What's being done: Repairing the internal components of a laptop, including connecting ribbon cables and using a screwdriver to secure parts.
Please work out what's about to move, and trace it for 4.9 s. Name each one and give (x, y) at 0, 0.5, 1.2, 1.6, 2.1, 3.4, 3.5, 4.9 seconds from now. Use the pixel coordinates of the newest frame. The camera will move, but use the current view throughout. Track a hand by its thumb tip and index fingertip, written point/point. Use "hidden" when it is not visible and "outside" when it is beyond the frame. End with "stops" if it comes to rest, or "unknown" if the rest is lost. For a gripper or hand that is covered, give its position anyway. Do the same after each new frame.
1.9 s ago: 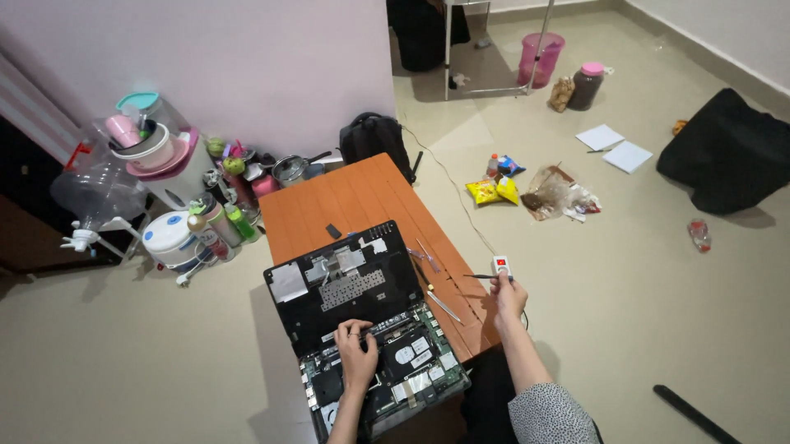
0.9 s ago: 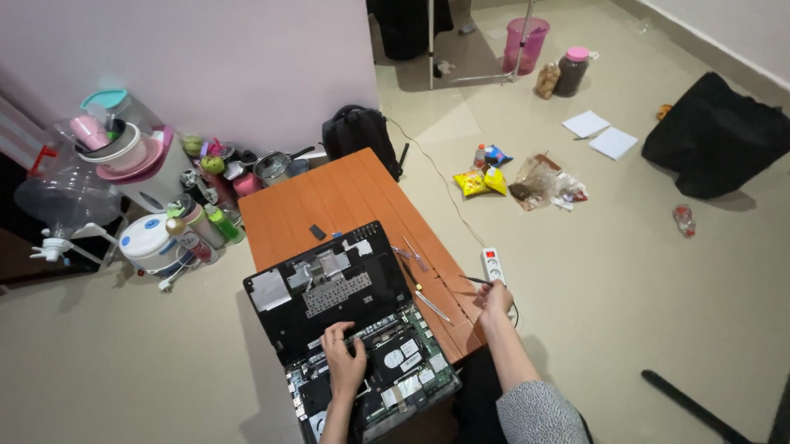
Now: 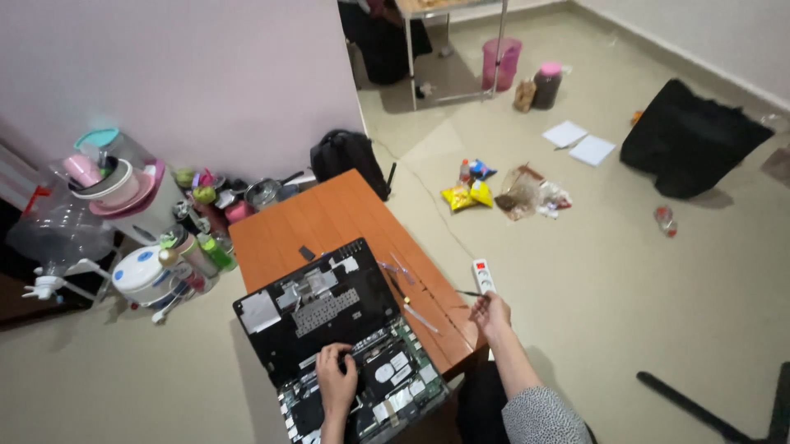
black precision screwdriver with blue cap: (473, 295) (470, 307) (427, 302) (409, 317) (412, 338) (384, 343) (391, 348) (368, 358)
left hand: (347, 359)/(350, 351) (355, 368)/(357, 361) (353, 365)/(356, 356) (354, 374)/(358, 359) (355, 372)/(354, 358) (352, 372)/(354, 355) (351, 371)/(353, 355) (365, 375)/(367, 365)
right hand: (489, 291)/(483, 292) (486, 297)/(477, 302) (432, 299)/(425, 319) (407, 329)/(413, 328) (416, 349)/(419, 340) (383, 337)/(386, 352) (387, 345)/(386, 353) (367, 361)/(374, 367)

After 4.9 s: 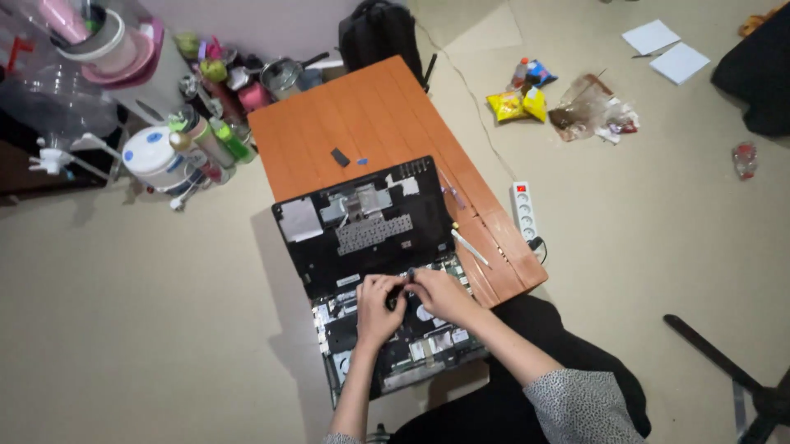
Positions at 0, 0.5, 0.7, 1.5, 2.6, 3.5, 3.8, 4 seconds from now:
left hand: (403, 296)/(406, 286) (413, 295)/(409, 295) (409, 297)/(406, 295) (390, 302)/(389, 274) (386, 298)/(384, 267) (398, 296)/(399, 290) (409, 295)/(405, 289) (409, 295)/(407, 290)

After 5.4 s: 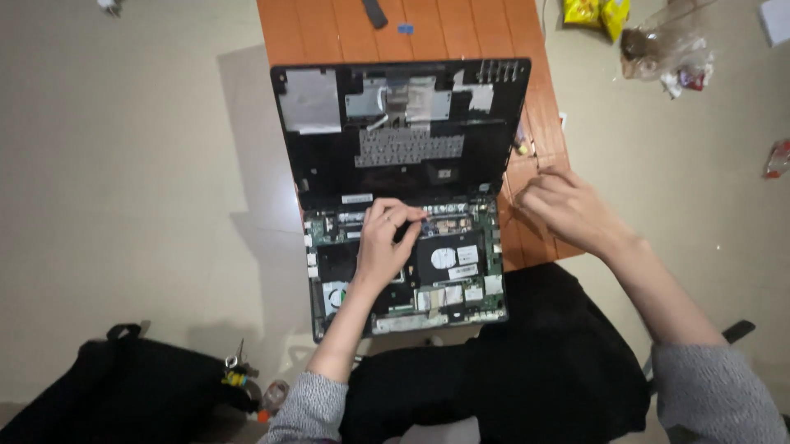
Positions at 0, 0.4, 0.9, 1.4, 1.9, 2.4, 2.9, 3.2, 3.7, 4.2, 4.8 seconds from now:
silver tweezers: (515, 205) (458, 240) (449, 239) (447, 239) (443, 234) hidden hidden hidden hidden hidden hidden
right hand: (541, 205)/(531, 202) (464, 247)/(461, 244) (457, 243)/(449, 240) (456, 243)/(449, 239) (455, 243)/(448, 244) (456, 253)/(454, 247) (449, 240)/(443, 231) (447, 246)/(445, 233) stops

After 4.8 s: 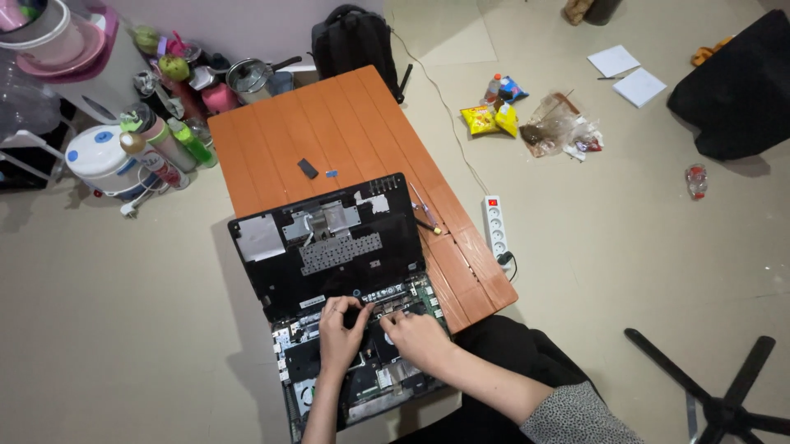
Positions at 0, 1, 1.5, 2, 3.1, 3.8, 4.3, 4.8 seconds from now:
black precision screwdriver with blue cap: (362, 298) (363, 300) (364, 294) (365, 294) (393, 295) (399, 300) (398, 300) (392, 305)
silver tweezers: hidden (438, 260) (439, 266) (436, 266) (452, 280) stops
left hand: (369, 308)/(360, 309) (370, 306)/(362, 308) (369, 306)/(363, 305) (370, 309)/(364, 310) (381, 311)/(380, 308) (359, 310)/(367, 297) stops
right hand: (401, 330)/(395, 317) (449, 269)/(445, 257) (445, 277)/(438, 269) (448, 286)/(438, 275) (381, 311)/(381, 301) (388, 316)/(391, 302) (387, 316)/(390, 307) (387, 312)/(383, 309)

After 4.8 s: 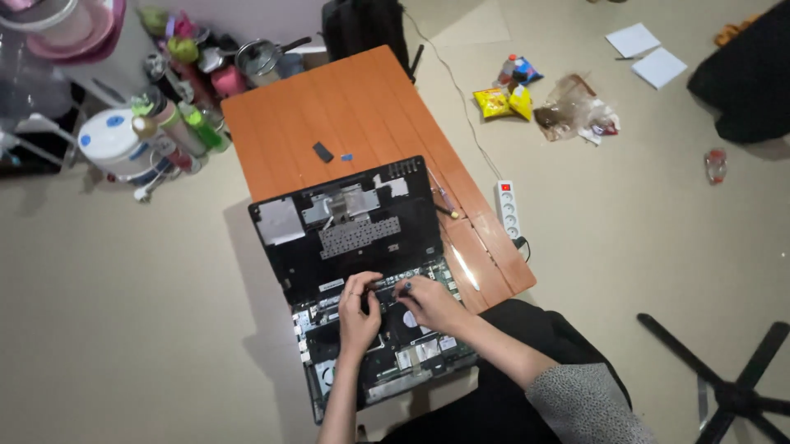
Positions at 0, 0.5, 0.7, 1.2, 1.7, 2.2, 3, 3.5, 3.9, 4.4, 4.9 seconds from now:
black precision screwdriver with blue cap: (405, 291) (394, 291) (394, 283) (397, 279) (397, 277) (395, 275) (393, 277) (392, 284) stops
left hand: (371, 295)/(383, 279) (375, 299)/(385, 284) (375, 291)/(383, 280) (385, 291)/(391, 282) (386, 291)/(393, 282) (386, 292)/(391, 284) (393, 299)/(389, 291) stops

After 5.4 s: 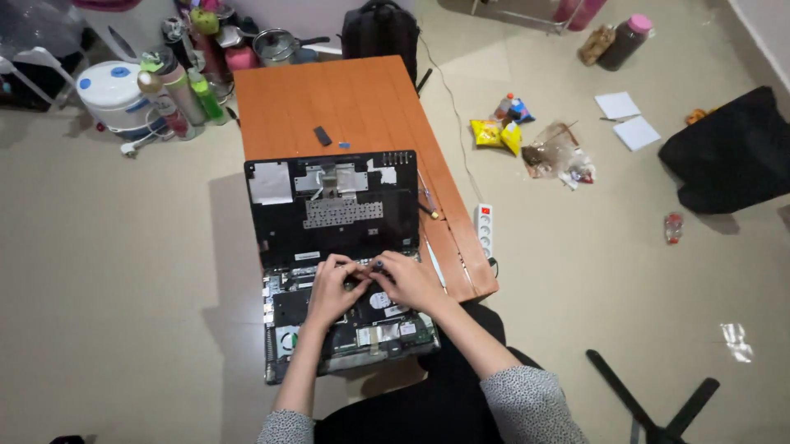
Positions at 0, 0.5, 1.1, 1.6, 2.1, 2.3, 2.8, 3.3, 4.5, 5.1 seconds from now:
right hand: (373, 277)/(375, 272) (370, 275)/(372, 270) (374, 271)/(384, 276) (375, 270)/(385, 276) (374, 272)/(383, 277) (373, 275)/(384, 274) (548, 212)/(557, 205) (544, 205)/(555, 195) (374, 277)/(377, 268) (366, 280)/(372, 273)

